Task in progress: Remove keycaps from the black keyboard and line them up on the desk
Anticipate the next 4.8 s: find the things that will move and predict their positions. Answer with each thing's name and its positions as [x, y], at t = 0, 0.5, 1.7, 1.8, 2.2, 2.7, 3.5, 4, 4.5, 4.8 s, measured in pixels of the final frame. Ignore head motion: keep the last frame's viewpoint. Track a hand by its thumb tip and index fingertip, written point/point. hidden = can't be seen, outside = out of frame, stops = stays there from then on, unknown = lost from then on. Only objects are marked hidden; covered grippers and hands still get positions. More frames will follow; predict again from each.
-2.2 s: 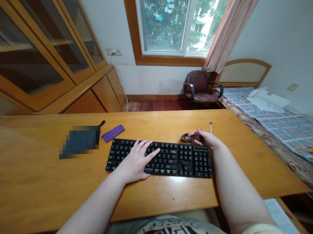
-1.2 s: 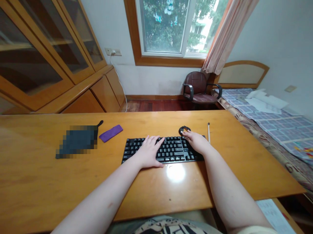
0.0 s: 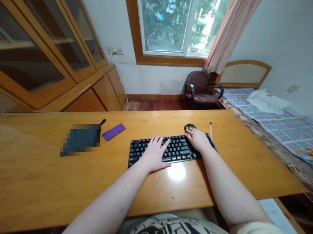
toothbrush: [211, 131] [211, 128] [156, 143] [149, 140] [100, 138] [99, 139] [98, 141] [112, 134] [109, 140] [109, 140]
dark grey cloth with loop: [82, 139] [82, 139] [82, 139] [82, 139] [82, 139] [82, 139] [76, 138] [95, 133] stops
black wire keycap puller: hidden hidden hidden hidden hidden hidden hidden hidden [183, 145] [190, 139]
left hand: [170, 167]/[170, 140] [164, 166]/[166, 139] [161, 147]/[163, 147] [150, 139]/[152, 139] [100, 134]/[101, 135] [109, 132]/[107, 128] [96, 133]/[85, 131] [112, 133]/[103, 130] [141, 157]/[138, 136] [146, 157]/[141, 134]
right hand: [185, 134]/[186, 131] [208, 128]/[209, 129] [168, 154]/[164, 153] [170, 153]/[165, 151] [175, 149]/[171, 148] [174, 150]/[171, 150] [175, 150]/[171, 149] [174, 150]/[171, 150] [185, 141]/[179, 143] [199, 132]/[187, 137]

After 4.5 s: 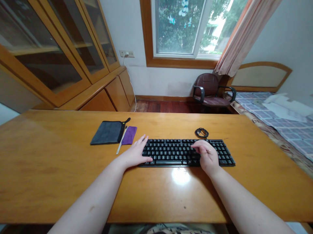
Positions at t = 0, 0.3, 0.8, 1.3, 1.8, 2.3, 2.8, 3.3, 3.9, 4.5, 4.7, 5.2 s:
black keyboard: [185, 153] [189, 153] [194, 154] stops
black wire keycap puller: [198, 151] [205, 145] [198, 148] [173, 123] [160, 132] [155, 135] [156, 140] [157, 136] [161, 132] stops
left hand: [151, 160]/[149, 137] [156, 160]/[152, 136] [153, 145]/[152, 135] [149, 137]/[151, 133] [154, 146]/[157, 137] [154, 146]/[157, 140] [154, 145]/[157, 142] [157, 144]/[159, 142] [155, 140]/[155, 135] stops
right hand: [200, 146]/[192, 148] [215, 138]/[201, 142] [211, 139]/[195, 145] [166, 125]/[168, 123] [157, 134]/[157, 136] [153, 138]/[153, 139] [152, 145]/[152, 143] [154, 140]/[154, 140] [156, 135]/[155, 136] [155, 135]/[154, 138] [155, 135]/[155, 138] [157, 133]/[155, 136]

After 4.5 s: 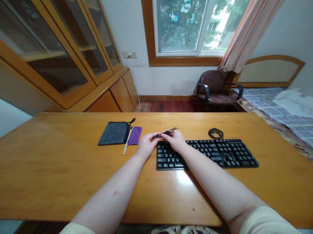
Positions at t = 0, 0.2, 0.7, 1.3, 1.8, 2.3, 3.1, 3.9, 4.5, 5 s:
black wire keycap puller: [167, 133] [167, 133] [169, 132] [169, 130] [172, 128] [175, 127] stops
black keycap: [158, 136] [158, 136] [158, 136] [158, 135] [158, 135] [157, 126] [159, 118] stops
left hand: [159, 139]/[160, 134] [159, 138]/[160, 134] [160, 139]/[160, 133] [158, 138]/[158, 134] [157, 138]/[158, 134] [158, 128]/[157, 126] [160, 120]/[160, 116] stops
right hand: [161, 135]/[161, 138] [161, 135]/[161, 138] [163, 133]/[161, 136] [164, 132]/[162, 135] [166, 129]/[166, 129] [170, 127]/[169, 128] stops

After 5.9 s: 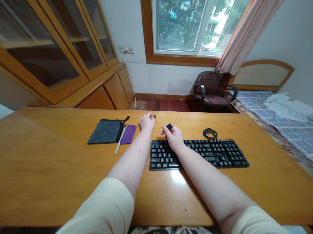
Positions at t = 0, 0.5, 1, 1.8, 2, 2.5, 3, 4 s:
black wire keycap puller: [169, 127] [165, 129] [161, 133] [166, 135] [173, 126] [170, 128] [167, 131] [167, 131]
black keycap: hidden hidden hidden hidden [164, 134] [160, 137] [159, 139] [158, 140]
left hand: [153, 118]/[153, 114] [157, 142]/[159, 137] [161, 148]/[161, 140] [161, 149]/[163, 140] [161, 150]/[162, 140] [160, 142]/[160, 136] stops
right hand: [164, 127]/[162, 129] [161, 130]/[158, 135] [157, 134]/[157, 140] [160, 139]/[161, 140] [166, 129]/[164, 134] [163, 131]/[162, 134] [160, 135]/[160, 137] [161, 132]/[162, 134]

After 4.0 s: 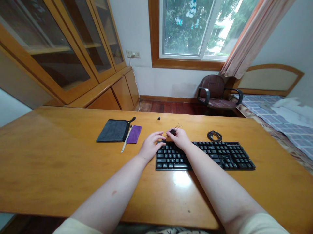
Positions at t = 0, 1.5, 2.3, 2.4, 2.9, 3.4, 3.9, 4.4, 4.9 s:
black wire keycap puller: [173, 132] [170, 113] [166, 117] [166, 117] [165, 117] [161, 120] stops
black keycap: [164, 140] [166, 115] [164, 119] [164, 119] [164, 119] hidden hidden hidden hidden
left hand: [164, 143]/[165, 139] [160, 136]/[161, 136] stops
right hand: [167, 133]/[167, 135] [167, 117]/[168, 115] [165, 119]/[166, 118] [165, 119]/[166, 118] [165, 119]/[165, 118] [160, 122]/[159, 119] [161, 122]/[160, 121] stops

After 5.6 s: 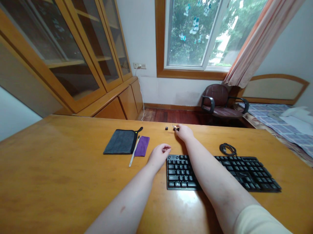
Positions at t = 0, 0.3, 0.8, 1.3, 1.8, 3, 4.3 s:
black wire keycap puller: [177, 129] [174, 128] [174, 129] [173, 128] [181, 119] [183, 148] [187, 150]
left hand: [170, 150]/[171, 149] [170, 150]/[170, 149] [170, 150]/[171, 149] [170, 150]/[171, 149] [171, 152]/[172, 150] [179, 164]/[178, 154] [178, 157]/[178, 153]
right hand: [176, 130]/[176, 128] [173, 129]/[173, 129] [173, 129]/[173, 128] [172, 129]/[172, 128] [178, 121]/[177, 121] [181, 151]/[181, 152] [178, 152]/[178, 153]

